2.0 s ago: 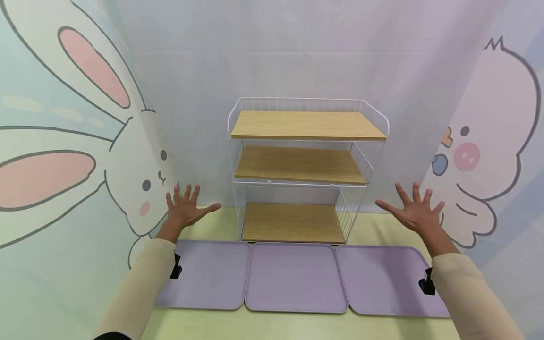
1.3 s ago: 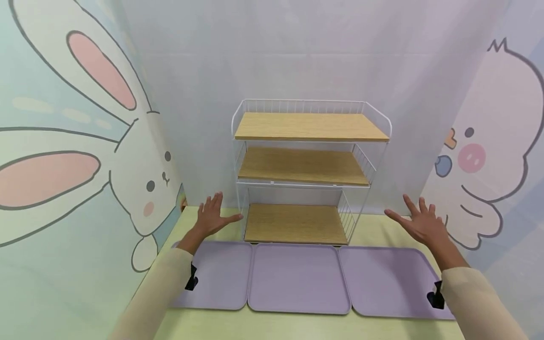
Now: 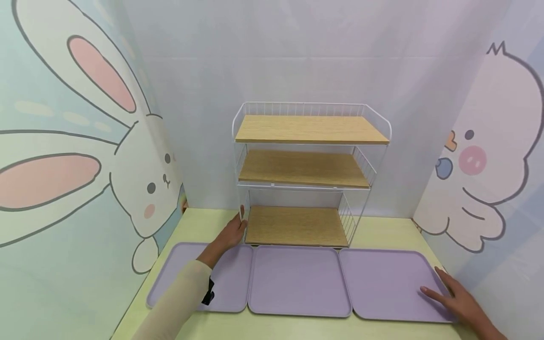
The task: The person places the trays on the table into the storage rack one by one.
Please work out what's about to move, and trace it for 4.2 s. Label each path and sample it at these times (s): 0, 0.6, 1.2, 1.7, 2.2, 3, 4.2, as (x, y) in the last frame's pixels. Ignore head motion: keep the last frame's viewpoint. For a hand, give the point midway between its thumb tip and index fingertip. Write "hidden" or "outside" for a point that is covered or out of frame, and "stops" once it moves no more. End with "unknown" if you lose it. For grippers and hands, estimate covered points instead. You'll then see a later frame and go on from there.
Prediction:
purple tray: (394, 283) (394, 283) (395, 281) (395, 282) (383, 278) (363, 273) (300, 248)
right hand: (438, 280) (443, 284) (452, 281) (448, 277) unknown

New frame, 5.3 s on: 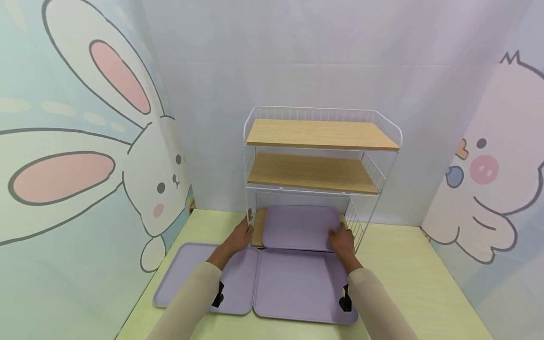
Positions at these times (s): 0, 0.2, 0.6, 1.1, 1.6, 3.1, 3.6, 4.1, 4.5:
right hand: (340, 229) (341, 232) (337, 240) (336, 240) (334, 234) (352, 289) (361, 292) (354, 291) (356, 290)

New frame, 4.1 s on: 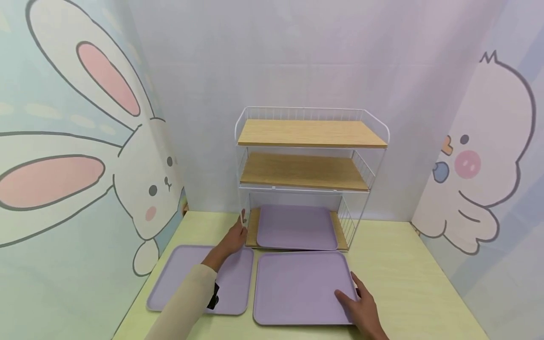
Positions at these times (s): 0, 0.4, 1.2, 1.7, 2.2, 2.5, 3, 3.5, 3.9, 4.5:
purple tray: (303, 287) (305, 287) (311, 246) (306, 225) (304, 226) (304, 221) (305, 195) (302, 180) (303, 180) (303, 174)
right hand: (348, 286) (349, 285) (358, 247) (357, 227) (358, 225) (359, 220) (354, 198) (353, 186) (354, 178) (293, 201)

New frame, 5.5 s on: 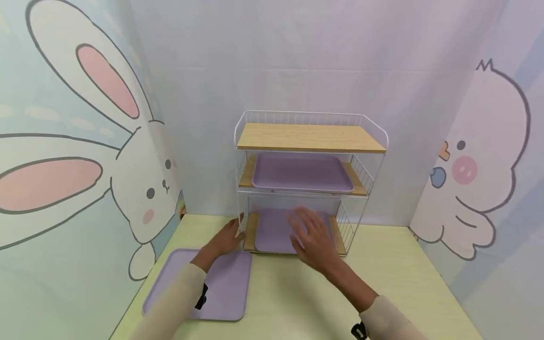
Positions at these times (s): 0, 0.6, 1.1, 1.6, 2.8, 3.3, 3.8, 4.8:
purple tray: (201, 283) (201, 283) (206, 285) (237, 288) (279, 291) (282, 295) (288, 297) (292, 274)
right hand: (288, 229) (251, 297) (250, 301) (284, 305) (320, 286) (330, 289) (336, 284) (337, 278)

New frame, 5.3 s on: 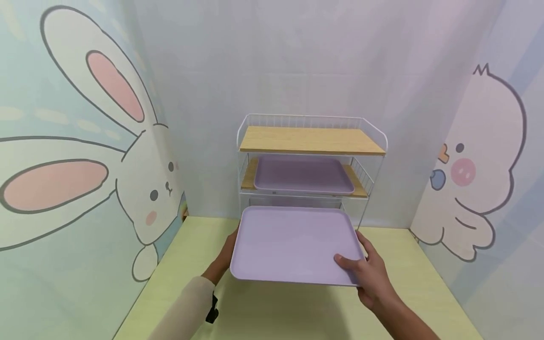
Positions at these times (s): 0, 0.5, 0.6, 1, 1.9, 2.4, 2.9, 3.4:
purple tray: (297, 244) (304, 209) (304, 202) (306, 173) (306, 146) (307, 142) (308, 138) hidden
right hand: (349, 245) (360, 211) (361, 204) (363, 176) (366, 135) (287, 166) (289, 159) unknown

